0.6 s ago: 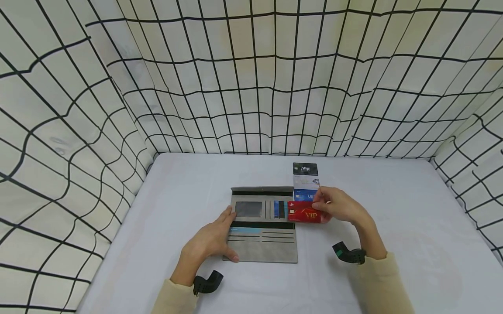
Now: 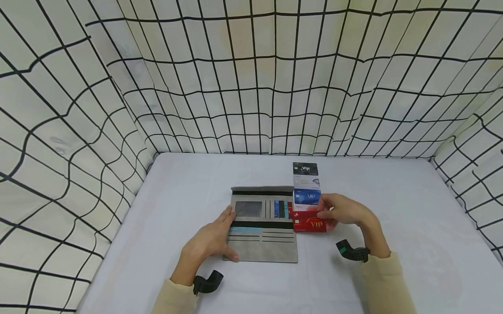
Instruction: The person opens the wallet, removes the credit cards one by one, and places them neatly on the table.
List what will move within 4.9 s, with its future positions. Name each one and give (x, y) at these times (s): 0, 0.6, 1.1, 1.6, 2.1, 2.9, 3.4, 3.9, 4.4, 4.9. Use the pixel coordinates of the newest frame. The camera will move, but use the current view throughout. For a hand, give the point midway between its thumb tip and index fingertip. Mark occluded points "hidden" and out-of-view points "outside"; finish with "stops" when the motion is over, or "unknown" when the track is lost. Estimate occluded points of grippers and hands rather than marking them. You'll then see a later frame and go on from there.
red card with gold VIP lettering: (310, 222) (313, 228) stops
right hand: (307, 214) (310, 220) (311, 223) (309, 223) (309, 223) (311, 221) (305, 215) (285, 205) (264, 209) (249, 220)

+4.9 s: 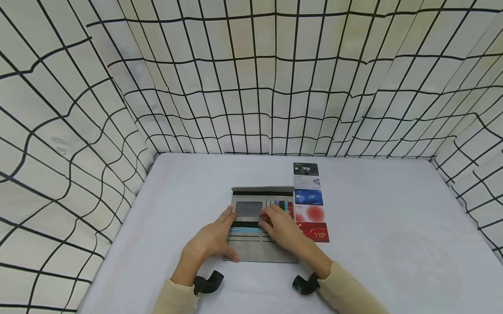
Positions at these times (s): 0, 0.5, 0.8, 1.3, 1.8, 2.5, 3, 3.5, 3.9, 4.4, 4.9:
right hand: (250, 220) (246, 228) (246, 229) (246, 229) (245, 229) (244, 229) (244, 228) (245, 225) stops

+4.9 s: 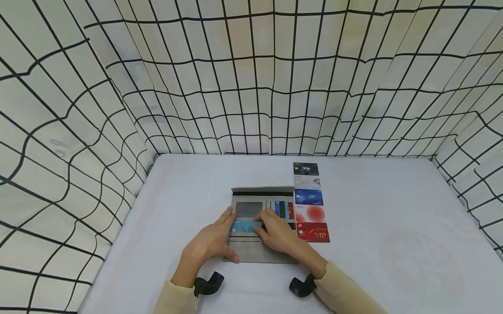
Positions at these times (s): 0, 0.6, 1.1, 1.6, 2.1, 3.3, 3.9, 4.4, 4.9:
turquoise VIP card: (247, 227) (247, 226) (247, 225) (248, 222) (251, 218) (254, 209) (265, 192) (290, 172) (312, 166)
right hand: (244, 225) (245, 224) (245, 223) (246, 220) (250, 218) (255, 211) (268, 192) (294, 175) (316, 168)

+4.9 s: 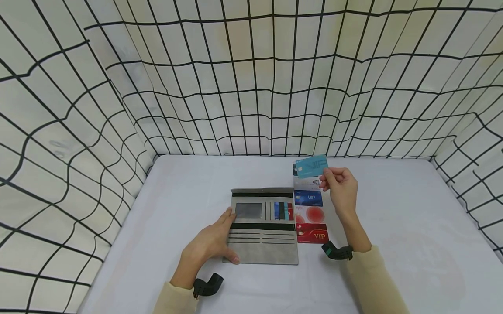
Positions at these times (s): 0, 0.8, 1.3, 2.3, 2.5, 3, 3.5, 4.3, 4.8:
turquoise VIP card: (311, 167) (332, 169) stops
right hand: (315, 169) (334, 172) (335, 173) (332, 175) (332, 175) (333, 174) (329, 176) (324, 178) (314, 175)

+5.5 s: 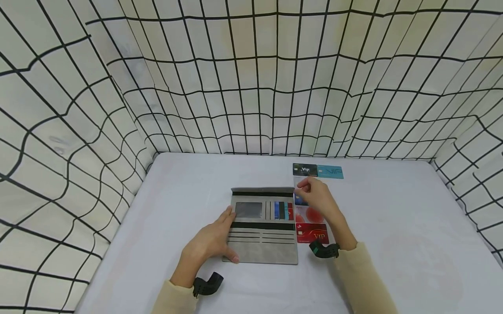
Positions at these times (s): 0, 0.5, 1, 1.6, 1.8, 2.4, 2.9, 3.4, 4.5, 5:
right hand: (287, 189) (272, 201) (267, 204) (265, 204) (266, 203) (267, 201) (267, 200) (268, 201) (271, 205) (269, 210)

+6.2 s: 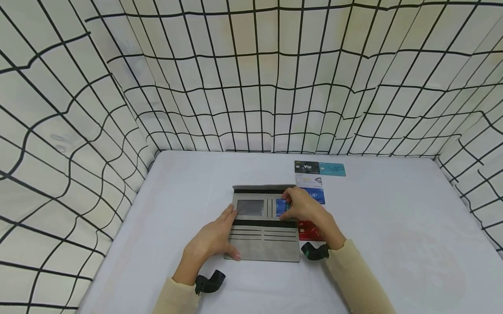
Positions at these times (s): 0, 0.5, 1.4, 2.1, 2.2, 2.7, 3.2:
right hand: (271, 208) (271, 209) (273, 202) (276, 203) (278, 202) (280, 204) (283, 204)

